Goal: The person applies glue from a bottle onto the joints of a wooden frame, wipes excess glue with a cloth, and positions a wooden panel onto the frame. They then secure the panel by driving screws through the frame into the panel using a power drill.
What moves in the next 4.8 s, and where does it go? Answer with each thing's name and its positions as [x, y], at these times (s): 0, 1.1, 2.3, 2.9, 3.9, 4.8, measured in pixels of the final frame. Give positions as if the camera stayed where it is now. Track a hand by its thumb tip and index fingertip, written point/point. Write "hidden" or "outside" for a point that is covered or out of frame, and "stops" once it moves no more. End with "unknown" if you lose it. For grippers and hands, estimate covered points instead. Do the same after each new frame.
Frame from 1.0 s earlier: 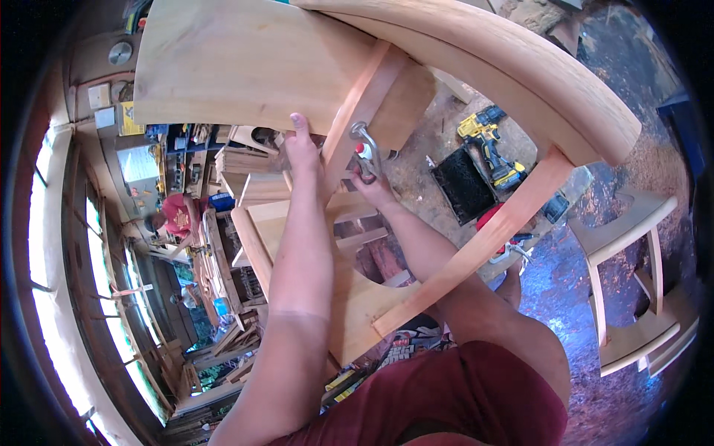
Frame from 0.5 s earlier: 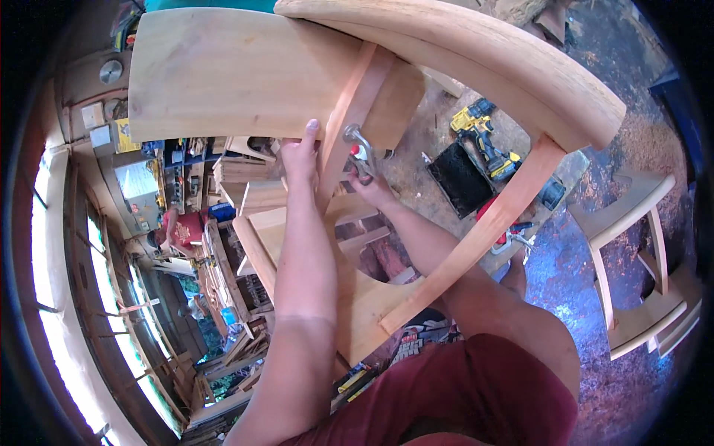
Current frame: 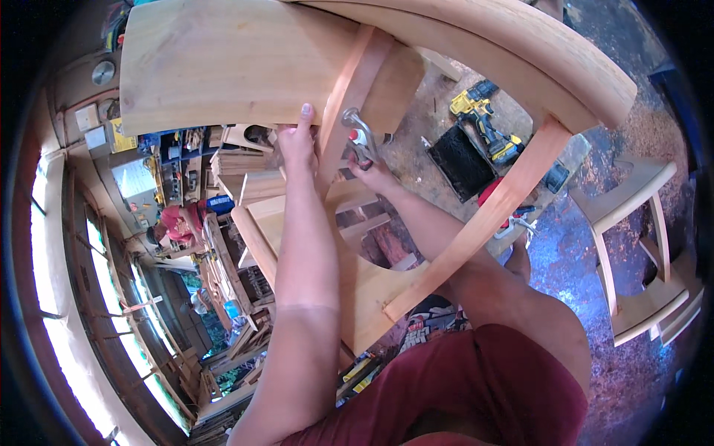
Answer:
yellow and black cordless drill: [480, 117] [480, 117] [480, 117] [482, 123] [485, 99] [678, 197]
left hand: [306, 102]/[298, 102] [303, 103]/[297, 100] [319, 88]/[310, 92] [277, 117]/[301, 112] [297, 112]/[301, 113] [296, 95]/[305, 93]
right hand: [351, 162]/[352, 153] [351, 171]/[357, 158] [586, 186]/[584, 184] [491, 126]/[501, 133] [489, 111]/[491, 109] [661, 219]/[653, 188]

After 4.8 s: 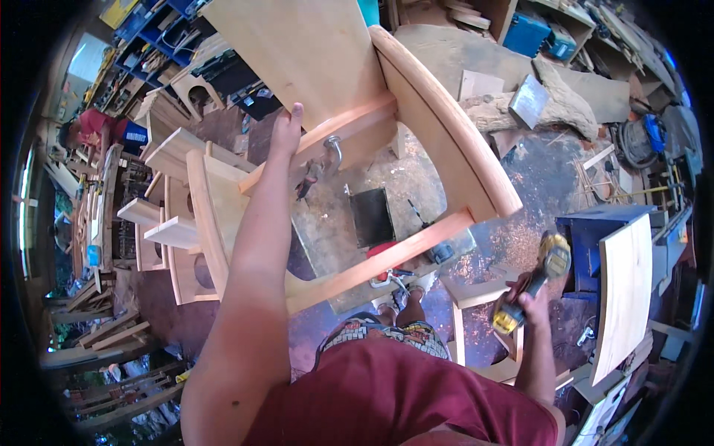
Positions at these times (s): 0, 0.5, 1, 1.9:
yellow and black cordless drill: [538, 279] [437, 325] [383, 242] [382, 205]
left hand: [299, 99]/[298, 100] [292, 93]/[299, 94] [271, 104]/[289, 106] [260, 100]/[283, 104]
right hand: [521, 293]/[519, 277] [422, 346]/[428, 317] [379, 264]/[382, 248] [387, 208]/[380, 203]

